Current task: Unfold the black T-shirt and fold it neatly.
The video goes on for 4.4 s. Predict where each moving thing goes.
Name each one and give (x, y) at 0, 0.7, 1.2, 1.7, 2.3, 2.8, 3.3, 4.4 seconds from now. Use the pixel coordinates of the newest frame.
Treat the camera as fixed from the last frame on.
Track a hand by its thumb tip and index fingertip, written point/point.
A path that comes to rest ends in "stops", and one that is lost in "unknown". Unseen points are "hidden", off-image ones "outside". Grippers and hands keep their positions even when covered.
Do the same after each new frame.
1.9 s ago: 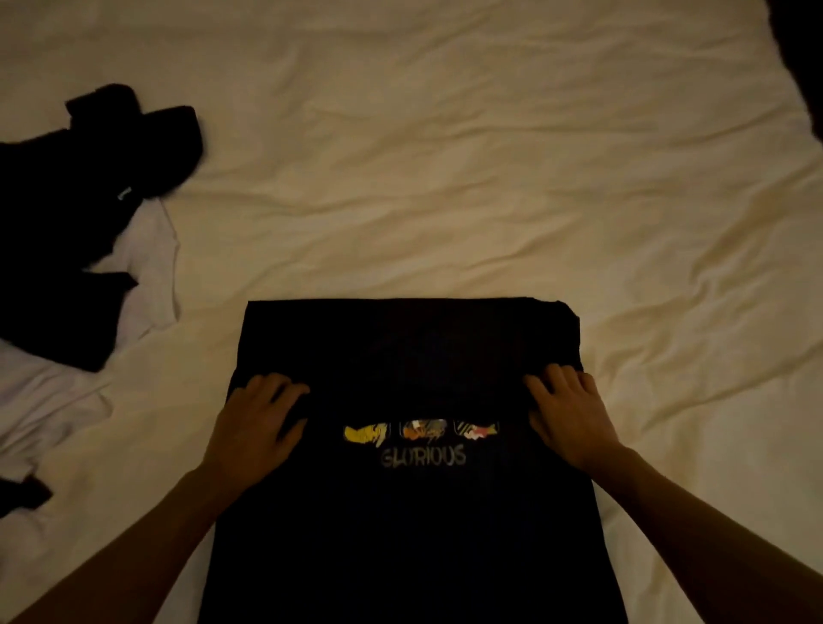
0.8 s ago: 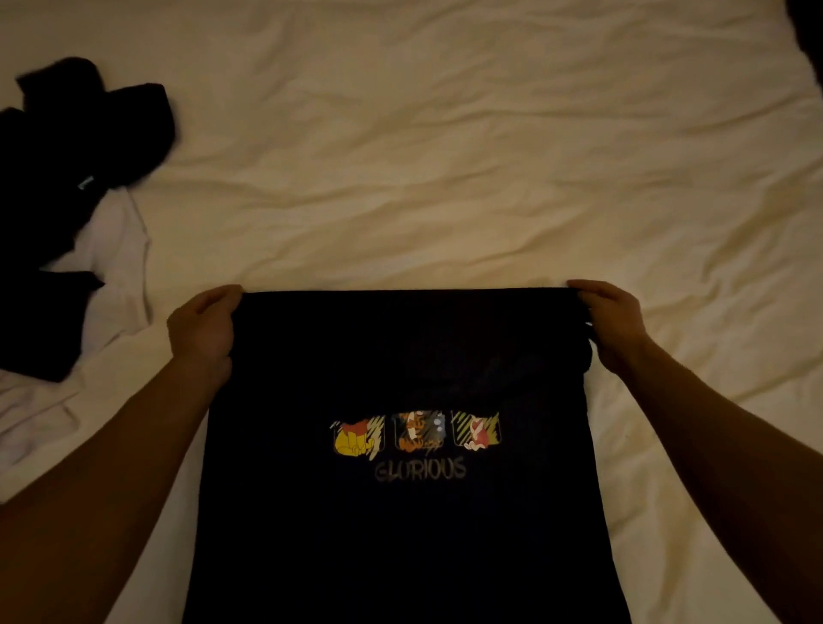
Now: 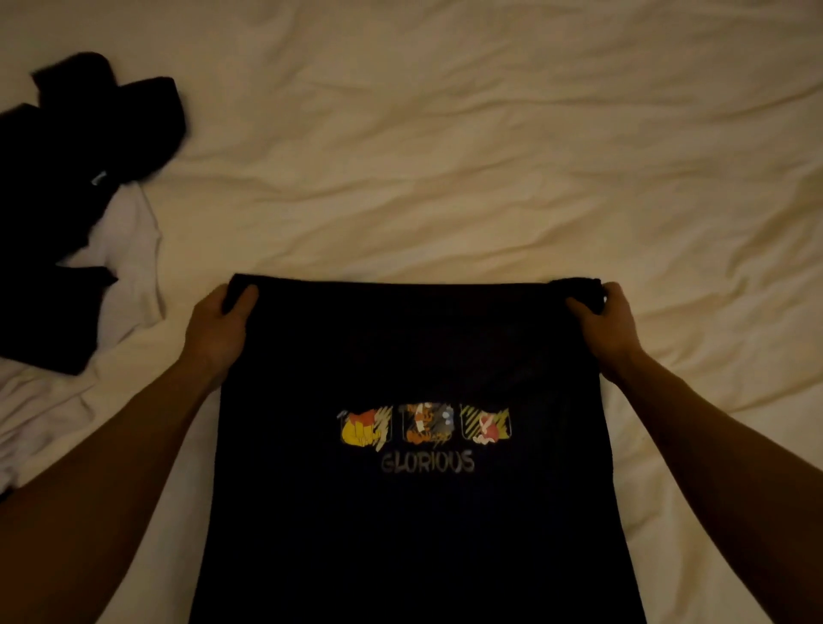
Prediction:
black T-shirt with GLORIOUS print: (418, 470) (417, 429) (418, 412) (417, 405) (418, 421) (419, 423) (419, 437) (415, 467)
left hand: (254, 283)/(259, 287) (258, 266)/(228, 251) (370, 259)/(353, 233) (268, 230)/(268, 228) (273, 303)/(252, 285) (258, 333)/(262, 348) (246, 452)/(253, 451) outside
right hand: (569, 298)/(583, 293) (589, 272)/(617, 277) (479, 256)/(503, 246) (588, 240)/(581, 253) (576, 311)/(585, 315) (570, 328)/(580, 338) (580, 443)/(577, 462) (640, 623)/(641, 617)

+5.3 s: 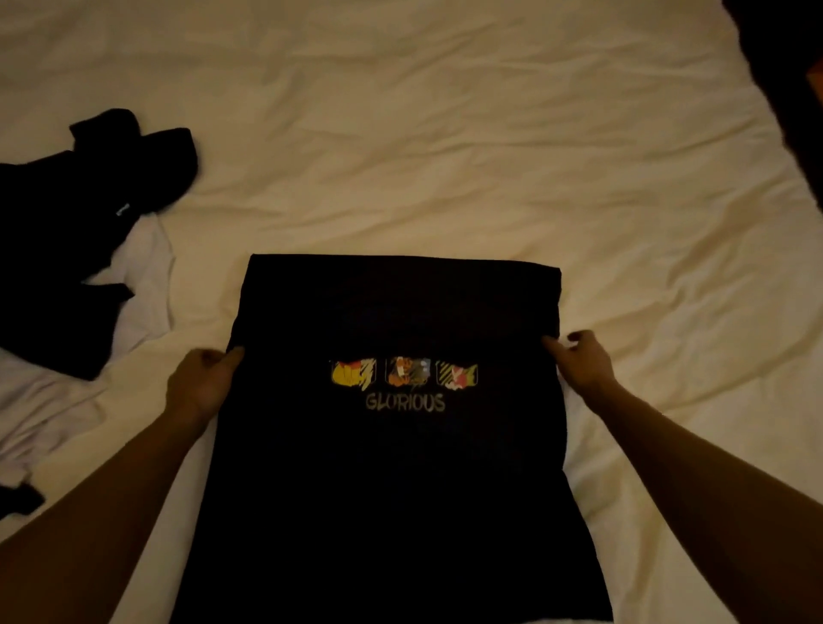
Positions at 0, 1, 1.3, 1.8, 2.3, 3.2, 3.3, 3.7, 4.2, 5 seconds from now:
black T-shirt with GLORIOUS print: (399, 437) (399, 423) (396, 472) (398, 497) (396, 487) (394, 485) stops
left hand: (241, 345)/(238, 367) (247, 276)/(242, 261) (227, 353)/(224, 341) (232, 470)/(238, 466) (249, 360)/(239, 368) (230, 356)/(212, 344) (238, 355)/(215, 346) (237, 387)/(218, 373) (414, 392)/(410, 351) (250, 365)/(249, 360)
right hand: (543, 336)/(568, 340) (561, 275)/(560, 266) (585, 348)/(584, 341) (575, 443)/(567, 426) (537, 368)/(553, 371) (565, 363)/(565, 369) (558, 366)/(562, 372) (556, 387)/(566, 394) (418, 381)/(429, 354) (539, 374)/(542, 373)

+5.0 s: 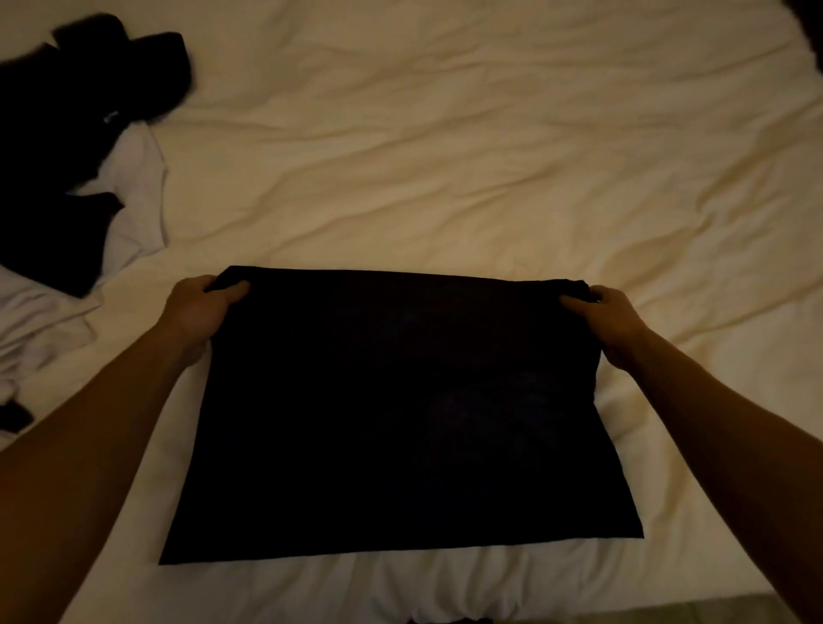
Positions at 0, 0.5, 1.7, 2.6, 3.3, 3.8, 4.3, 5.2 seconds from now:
black T-shirt with GLORIOUS print: (403, 412) (399, 462) (407, 497) (409, 497) (415, 493) (394, 503) (300, 555) (273, 506)
left hand: (247, 285)/(246, 283) (193, 372)/(201, 359) (193, 416)/(185, 420) (422, 478)/(412, 427) (219, 450)/(209, 452) (418, 463)/(421, 430) (320, 474)/(334, 464) (192, 476)/(196, 451)
right hand: (562, 300)/(565, 301) (622, 380)/(622, 376) (617, 439)/(625, 450) (420, 462)/(431, 423) (584, 457)/(585, 466) (575, 454)/(572, 434) (306, 484)/(332, 487) (328, 493)/(369, 444)

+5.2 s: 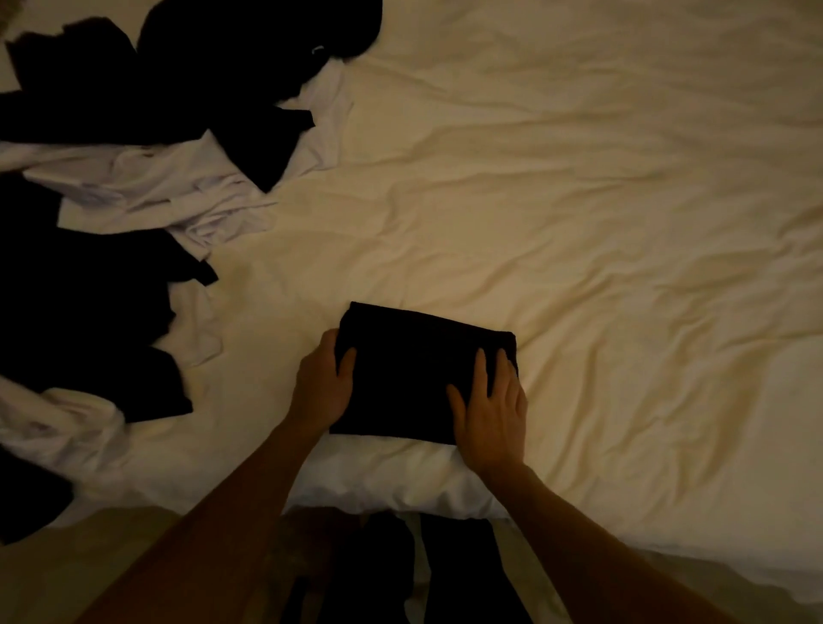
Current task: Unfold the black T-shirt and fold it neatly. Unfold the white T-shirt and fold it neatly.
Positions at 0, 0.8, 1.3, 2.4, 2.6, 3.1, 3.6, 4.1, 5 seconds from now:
black T-shirt with GLORIOUS print: (422, 376) (429, 378) (594, 393) outside outside outside hidden hidden hidden
white T-shirt with Sakura cartoon print: (167, 190) (167, 190) (167, 190) (167, 190) (167, 190) (167, 190) (167, 190) (167, 190) (243, 231)
left hand: (350, 345)/(348, 330) (350, 344)/(329, 343) (442, 322)/(437, 318) outside outside (794, 202)/(761, 193) (822, 180)/(798, 182) (527, 100)/(522, 109) (85, 205)/(89, 195)
right hand: (455, 382)/(481, 358) (485, 388)/(495, 400) (581, 354)/(579, 352) outside outside outside outside (564, 120)/(564, 129) (165, 199)/(189, 194)

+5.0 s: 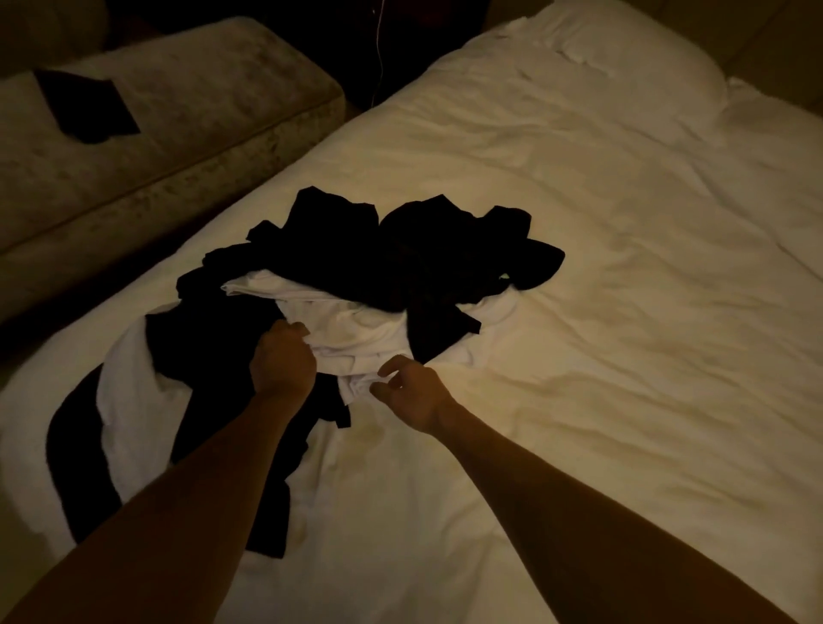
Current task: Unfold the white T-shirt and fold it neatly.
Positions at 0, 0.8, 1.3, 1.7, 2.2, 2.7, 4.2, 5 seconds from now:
white T-shirt with Sakura cartoon print: (350, 335) (496, 312) (654, 379) (765, 354) (807, 380) (740, 443) (730, 423) (734, 392)
left hand: (298, 342)/(301, 330) (806, 304)/(749, 194) outside unknown
right hand: (369, 383)/(381, 375) outside unknown

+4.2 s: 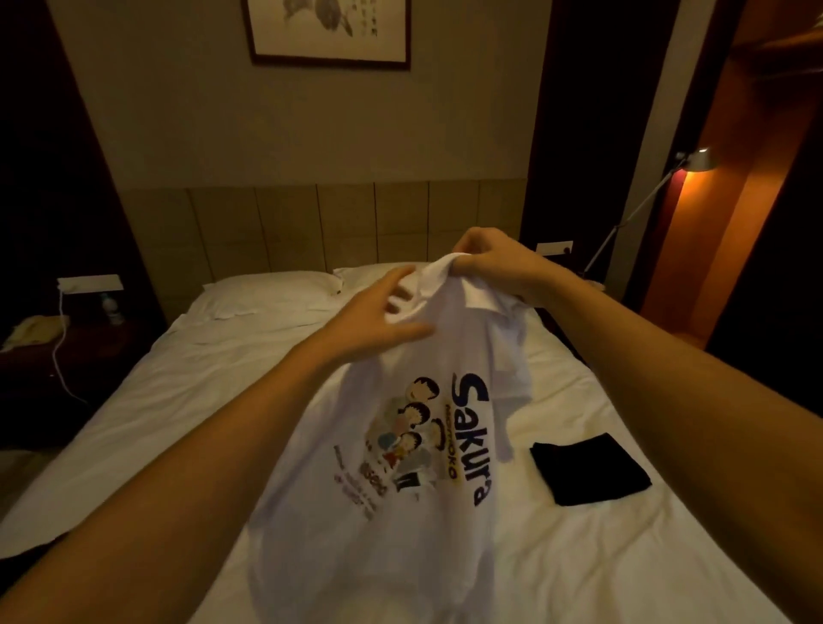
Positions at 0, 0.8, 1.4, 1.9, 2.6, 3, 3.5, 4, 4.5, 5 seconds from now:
white T-shirt with Sakura cartoon print: (399, 450) (402, 427) (425, 475) outside outside outside outside outside outside outside
left hand: (436, 322)/(427, 271) (366, 309)/(332, 280) (395, 330)/(410, 339) (297, 395)/(332, 407) outside (336, 557)/(330, 578) (364, 498)/(347, 513) (314, 542)/(324, 548) (293, 552)/(292, 564) (236, 565)/(243, 559)
right hand: (442, 266)/(450, 264) (408, 326)/(407, 319) (446, 389)/(444, 385) (518, 390)/(523, 402) outside (471, 543)/(491, 548) (440, 495)/(453, 494) (367, 507)/(371, 493) (319, 531)/(328, 527) (317, 512)/(322, 515)

